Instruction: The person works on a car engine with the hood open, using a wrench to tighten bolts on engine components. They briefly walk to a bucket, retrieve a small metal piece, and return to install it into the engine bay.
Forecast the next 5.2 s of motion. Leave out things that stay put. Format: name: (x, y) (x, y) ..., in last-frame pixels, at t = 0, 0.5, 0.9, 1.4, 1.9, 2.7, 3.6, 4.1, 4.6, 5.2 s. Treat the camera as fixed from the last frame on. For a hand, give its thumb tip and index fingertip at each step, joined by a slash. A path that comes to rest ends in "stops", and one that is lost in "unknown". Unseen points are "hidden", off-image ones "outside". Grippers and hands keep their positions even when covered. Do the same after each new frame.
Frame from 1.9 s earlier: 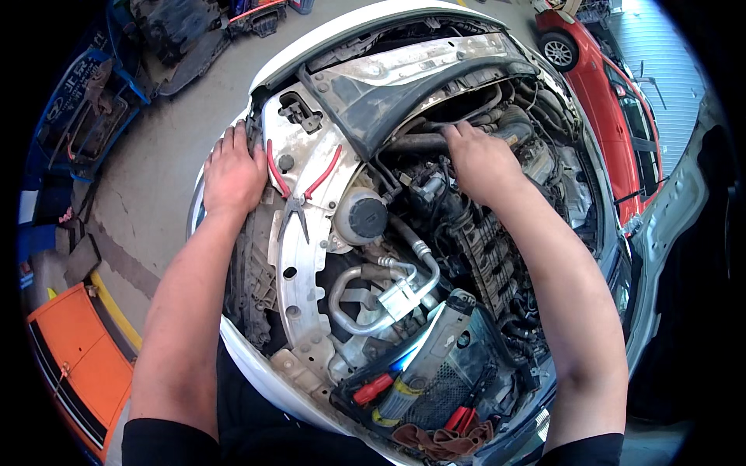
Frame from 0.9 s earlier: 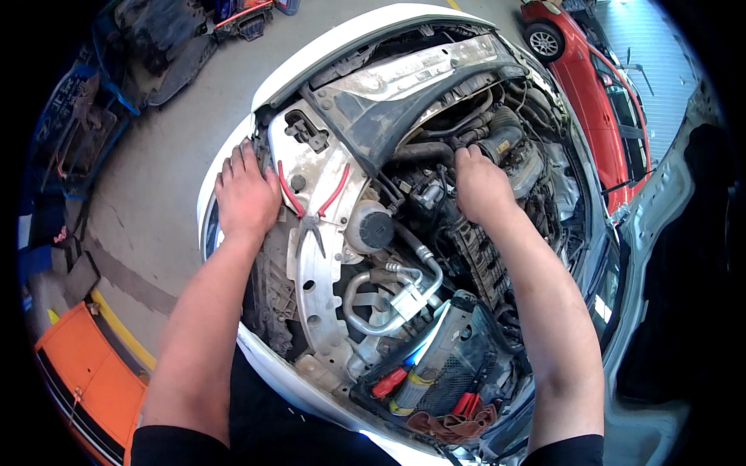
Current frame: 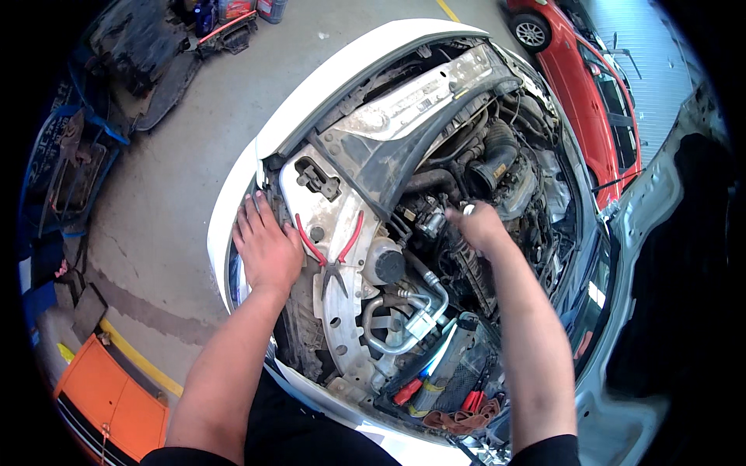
flat metal bracket: hidden hidden hidden hidden hidden hidden (533, 373) (485, 285) (447, 258) (425, 249)
left hand: (283, 224)/(256, 194) (282, 228)/(254, 197) (280, 227)/(254, 196) (279, 227)/(253, 195) (276, 226)/(251, 196) (238, 188)/(218, 169) (235, 203)/(222, 175) (408, 290)/(405, 273) (395, 220)/(404, 218) (406, 233)/(413, 231)
right hand: (450, 213)/(465, 217) (465, 221)/(457, 197) (471, 224)/(455, 195) (467, 222)/(461, 192) (488, 260)/(498, 237) (502, 389)/(506, 384) (531, 387)/(528, 386) (499, 297)/(502, 297) (462, 270)/(465, 266) (441, 255)/(445, 254)

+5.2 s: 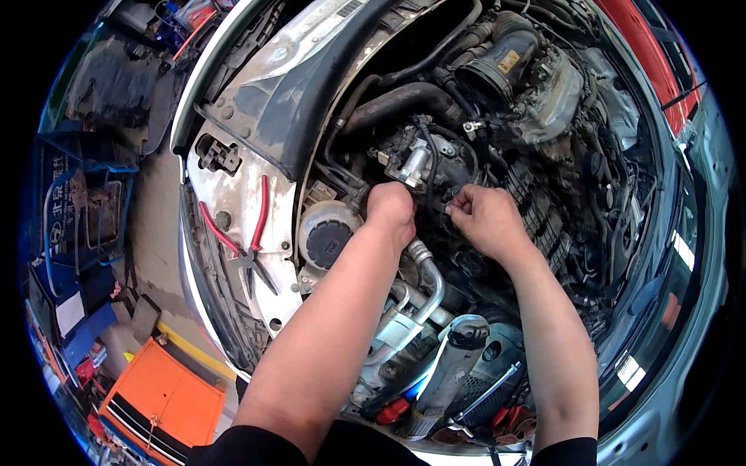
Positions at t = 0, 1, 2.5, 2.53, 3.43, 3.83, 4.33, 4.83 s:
left hand: (402, 185)/(412, 181) (407, 199)/(387, 188) (396, 184)/(381, 185) (397, 181)/(382, 184) (399, 169)/(397, 173) (396, 157)/(401, 166) (385, 159)/(394, 164) (392, 164)/(397, 171)
right hand: (451, 211)/(461, 209) (477, 196)/(473, 194) (464, 228)/(464, 232) (464, 228)/(464, 231) (451, 235)/(447, 233) (454, 234)/(454, 228) stops

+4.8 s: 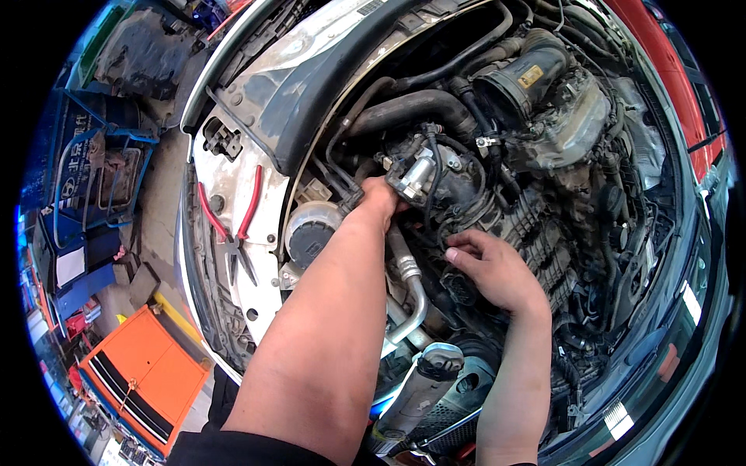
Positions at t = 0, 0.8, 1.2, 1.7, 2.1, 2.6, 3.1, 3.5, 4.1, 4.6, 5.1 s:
right hand: (450, 253)/(454, 244) (427, 262)/(424, 243) (396, 239)/(424, 234) (468, 291)/(459, 279) (448, 276)/(439, 256) (439, 247)/(425, 223) (425, 259)/(441, 237) (434, 254)/(440, 235) (424, 251)/(432, 230) (430, 256)/(436, 239) (429, 256)/(435, 238)

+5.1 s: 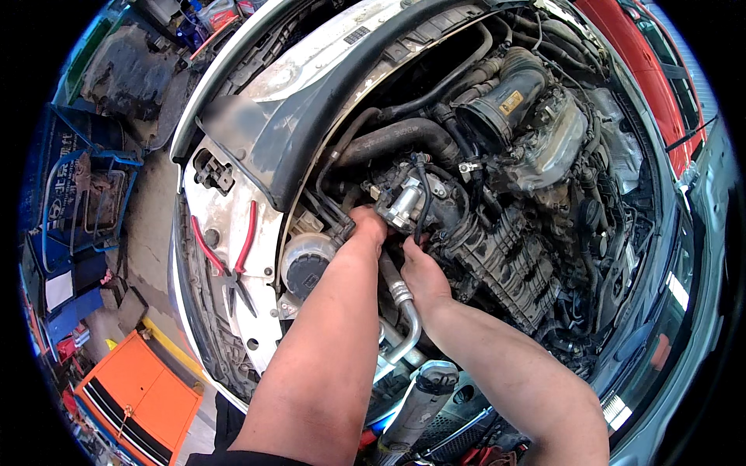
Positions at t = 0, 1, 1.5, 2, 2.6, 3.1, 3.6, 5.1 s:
left hand: (378, 199)/(384, 204) (384, 228)/(378, 221) (384, 205)/(384, 211) (391, 203)/(389, 211) (393, 200)/(388, 208) (395, 199)/(388, 208) (395, 197)/(394, 207) (365, 209)/(363, 209)
right hand: (417, 277)/(421, 259) (416, 275)/(422, 256) (425, 299)/(424, 285) (429, 272)/(430, 254) (433, 266)/(434, 248) (429, 271)/(431, 252) (428, 268)/(430, 251) (411, 290)/(403, 269)

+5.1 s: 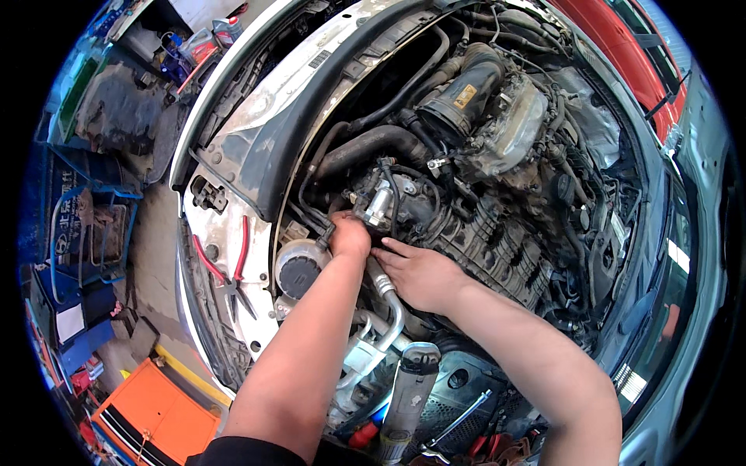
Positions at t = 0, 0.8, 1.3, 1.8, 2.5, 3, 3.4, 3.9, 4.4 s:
flat metal bracket: hidden (401, 281) (419, 328) (422, 300) (412, 311) (410, 305) (410, 277) (383, 242) (391, 248)
left hand: (350, 217)/(350, 217) (365, 254)/(375, 245) (383, 295)/(397, 289) (389, 319)/(405, 304) (393, 285)/(404, 298) (394, 281)/(398, 288) (385, 257)/(384, 249) (363, 218)/(381, 218) (378, 231)/(379, 233)
right hand: (399, 285)/(391, 267) (443, 310)/(435, 279) (431, 345)/(429, 315) (437, 334)/(440, 319) (430, 337)/(431, 321) (446, 319)/(432, 299) (435, 300)/(437, 291) (402, 257)/(411, 253) (398, 259)/(407, 259)

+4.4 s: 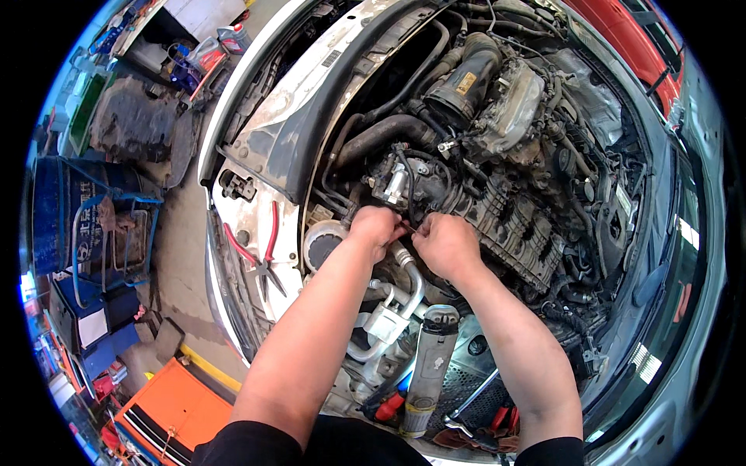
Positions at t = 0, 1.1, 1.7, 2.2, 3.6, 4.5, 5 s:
left hand: (396, 212)/(397, 215) (402, 230)/(402, 228) (412, 233)/(405, 216) (394, 217)/(399, 217) (383, 194)/(394, 188) (382, 190)/(394, 188) (386, 183)/(403, 180)
right hand: (416, 236)/(424, 235) (416, 240)/(415, 236) (419, 219)/(419, 216) (496, 211)/(492, 203) (513, 306)/(512, 300) stops

